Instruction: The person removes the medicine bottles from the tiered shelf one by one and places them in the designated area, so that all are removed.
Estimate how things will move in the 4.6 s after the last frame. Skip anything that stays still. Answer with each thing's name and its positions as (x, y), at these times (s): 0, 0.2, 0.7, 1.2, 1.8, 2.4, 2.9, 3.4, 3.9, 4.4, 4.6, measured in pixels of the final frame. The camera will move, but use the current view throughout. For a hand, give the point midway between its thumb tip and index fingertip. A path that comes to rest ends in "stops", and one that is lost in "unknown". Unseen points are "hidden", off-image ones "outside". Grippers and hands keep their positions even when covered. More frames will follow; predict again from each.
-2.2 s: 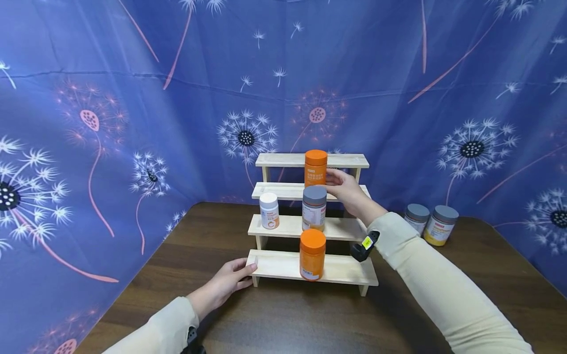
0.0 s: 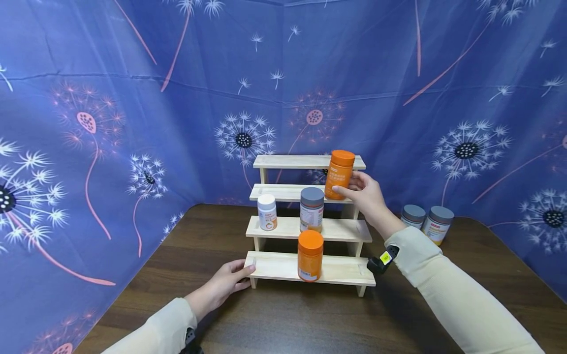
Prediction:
orange medicine bottle: (339, 175) (344, 175) (350, 175) (361, 175) (373, 175) (384, 177) (383, 194) (378, 207) (379, 214) (379, 221) (380, 222)
right hand: (347, 179) (352, 179) (358, 179) (369, 178) (382, 179) (391, 182) (390, 198) (386, 212) (388, 221) (390, 227) (391, 229)

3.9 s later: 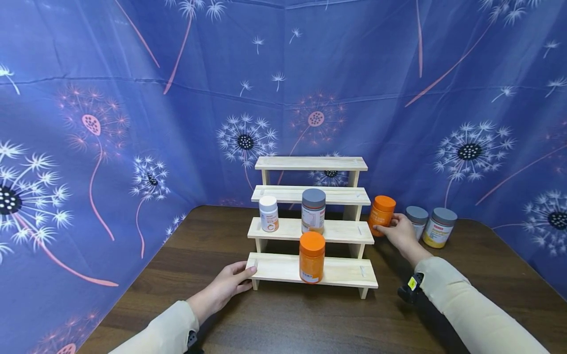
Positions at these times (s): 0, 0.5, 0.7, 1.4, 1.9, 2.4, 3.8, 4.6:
right hand: (390, 223) (392, 229) (393, 230) (395, 232) (394, 233) (400, 234) (400, 209) (383, 207)

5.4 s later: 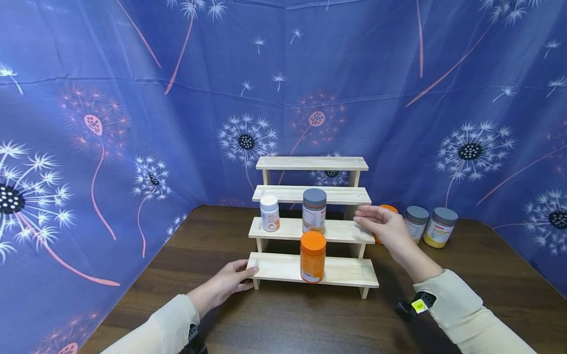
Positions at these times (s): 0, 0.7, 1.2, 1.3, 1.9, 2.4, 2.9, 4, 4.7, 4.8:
grey-lidded medicine bottle: (315, 211) (315, 211) (315, 211) (315, 211) (313, 211) (316, 211) (318, 213) (333, 216) (348, 218) (350, 218)
right hand: (364, 213) (342, 211) (326, 209) (323, 208) (318, 209) (320, 210) (323, 209) (338, 212) (353, 213) (355, 214)

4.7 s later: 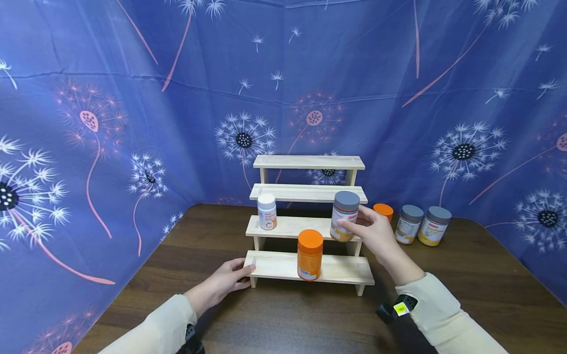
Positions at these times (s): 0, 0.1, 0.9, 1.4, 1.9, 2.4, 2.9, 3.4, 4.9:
grey-lidded medicine bottle: (345, 216) (347, 217) (360, 217) (370, 218) (385, 218) (399, 227) (410, 237) (421, 242) (453, 252)
right hand: (350, 212) (352, 212) (366, 214) (377, 215) (393, 215) (406, 224) (418, 235) (429, 241) (463, 250)

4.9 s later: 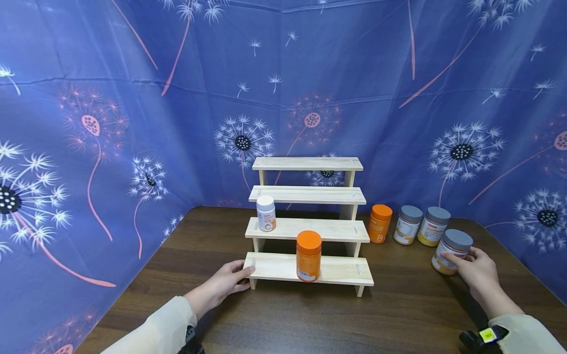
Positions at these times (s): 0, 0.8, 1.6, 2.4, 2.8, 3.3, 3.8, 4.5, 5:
right hand: (463, 250) (467, 246) (471, 238) (471, 227) (461, 220) (436, 214) (418, 206) (402, 204) (391, 204)

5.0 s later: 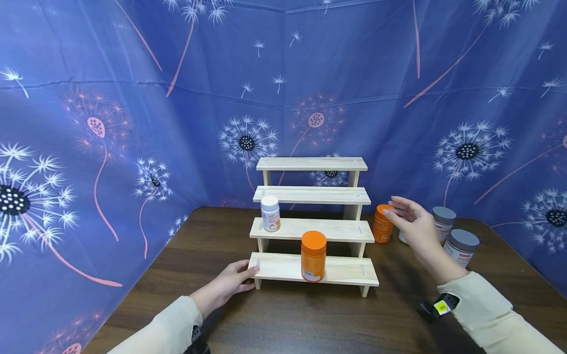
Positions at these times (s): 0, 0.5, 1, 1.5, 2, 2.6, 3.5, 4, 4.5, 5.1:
right hand: (396, 205) (376, 198) (351, 192) (332, 191) (314, 190) (296, 188) (281, 194) (273, 202) stops

